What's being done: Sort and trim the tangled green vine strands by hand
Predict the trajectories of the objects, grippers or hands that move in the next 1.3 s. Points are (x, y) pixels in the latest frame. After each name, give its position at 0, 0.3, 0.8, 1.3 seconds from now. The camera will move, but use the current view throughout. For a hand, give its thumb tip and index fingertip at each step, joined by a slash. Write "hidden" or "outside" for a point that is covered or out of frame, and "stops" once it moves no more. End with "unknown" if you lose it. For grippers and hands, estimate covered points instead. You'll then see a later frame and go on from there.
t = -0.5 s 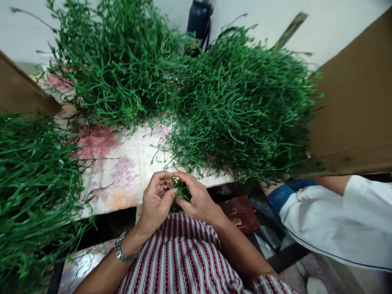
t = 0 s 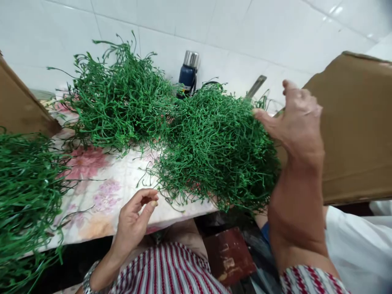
tangled bunch of green vine strands: (251, 151) (251, 151) (251, 146) (266, 145)
left hand: (153, 199)/(154, 193) (141, 192)/(142, 186) (144, 195)/(147, 196) (139, 198)/(142, 201)
right hand: (253, 112)/(283, 81) (240, 133)/(252, 111) (261, 130)/(262, 119) (275, 159)/(276, 153)

